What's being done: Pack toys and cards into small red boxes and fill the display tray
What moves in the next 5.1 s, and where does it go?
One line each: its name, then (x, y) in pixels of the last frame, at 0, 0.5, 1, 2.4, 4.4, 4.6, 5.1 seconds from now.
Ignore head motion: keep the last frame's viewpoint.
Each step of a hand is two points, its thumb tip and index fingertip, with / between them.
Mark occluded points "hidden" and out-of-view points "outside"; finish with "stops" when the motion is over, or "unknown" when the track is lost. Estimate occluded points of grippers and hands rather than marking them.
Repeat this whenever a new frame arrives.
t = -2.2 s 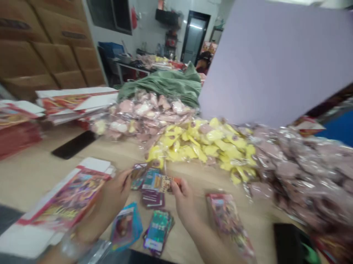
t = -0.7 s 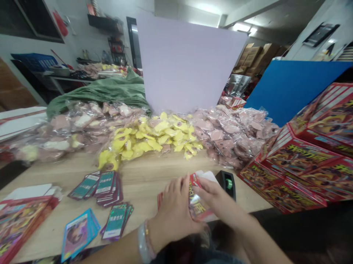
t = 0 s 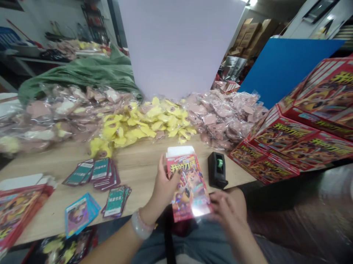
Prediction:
small red toy box: (188, 186) (187, 169) (183, 165) (183, 198) (189, 175) (192, 178) (195, 173)
left hand: (180, 169)/(167, 155) (192, 177)/(189, 167) (185, 171)/(181, 163) (172, 185)/(160, 168) (182, 190)/(188, 171) (190, 183)/(196, 173) (188, 184)/(198, 171)
right hand: (218, 195)/(215, 190) (211, 189)/(199, 195) (203, 195)/(204, 207) (200, 204)/(195, 192) (232, 177)/(233, 175) (219, 171)/(217, 173) (196, 175)/(194, 191)

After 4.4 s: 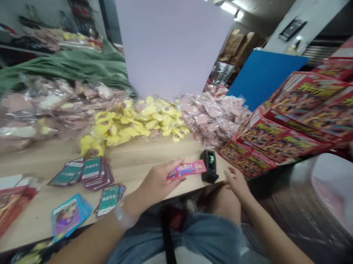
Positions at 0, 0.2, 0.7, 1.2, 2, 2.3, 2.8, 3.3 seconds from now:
small red toy box: (186, 170) (188, 174) (191, 169) (331, 110) (297, 89) (307, 86) (308, 93) (303, 98)
left hand: (180, 184)/(185, 167) (187, 178)/(192, 169) (185, 179)/(194, 167) (253, 129)/(258, 118) (286, 130)/(285, 114) (286, 129)/(289, 112) (286, 128)/(288, 104) (308, 103)/(291, 86)
right hand: (224, 173)/(224, 172) (212, 168)/(210, 170) (192, 170)/(190, 186) (332, 117)/(343, 113) (292, 81)/(302, 69) (305, 80)/(312, 70) (316, 87)/(312, 70) (299, 75)/(286, 74)

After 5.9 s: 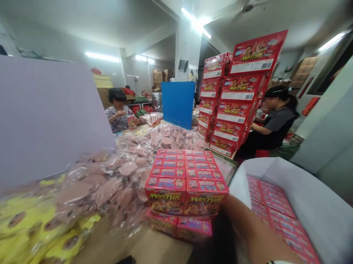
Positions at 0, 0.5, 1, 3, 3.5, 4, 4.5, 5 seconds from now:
clear plastic bag: hidden (228, 171) (246, 236) outside hidden hidden hidden hidden

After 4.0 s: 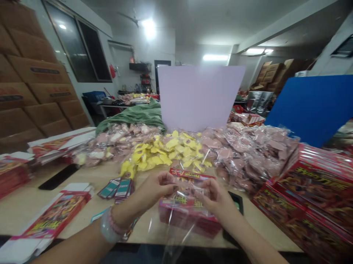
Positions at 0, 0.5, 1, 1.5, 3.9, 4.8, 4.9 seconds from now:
clear plastic bag: (185, 216) (152, 211) (148, 218) (145, 233) outside outside outside
left hand: (181, 188)/(175, 185) (131, 190)/(130, 193) (131, 203)/(131, 193) (144, 206)/(144, 209) outside outside/(202, 166) outside/(219, 166)
right hand: (196, 193)/(201, 189) (173, 180)/(175, 178) (169, 187)/(169, 179) (146, 201)/(153, 215) unknown

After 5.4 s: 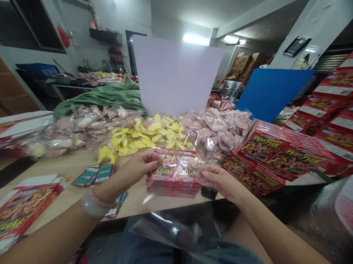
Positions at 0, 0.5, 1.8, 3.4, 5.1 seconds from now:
red display tray of boxes: (174, 172) (174, 172) (175, 168) (176, 165) (174, 191)
clear plastic bag: (175, 198) (174, 168) (175, 158) (175, 157) (175, 178)
left hand: (166, 163)/(164, 164) (162, 149)/(160, 154) (161, 145)/(156, 149) (158, 147)/(156, 149) (156, 179)/(150, 192)
right hand: (205, 171)/(203, 171) (191, 150)/(193, 150) (193, 147)/(195, 149) (191, 145)/(195, 149) unknown

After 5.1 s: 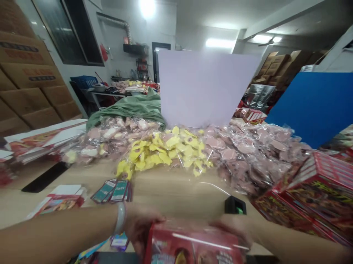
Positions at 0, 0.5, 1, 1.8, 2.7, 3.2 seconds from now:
red display tray of boxes: (194, 246) (184, 214) (193, 215) (192, 212) stops
clear plastic bag: (196, 229) (185, 200) (193, 201) (184, 184) (196, 193) hidden
left hand: (173, 224)/(166, 243) (157, 206)/(164, 196) (175, 185)/(176, 188) (180, 165)/(185, 164) (180, 167)/(180, 168) unknown

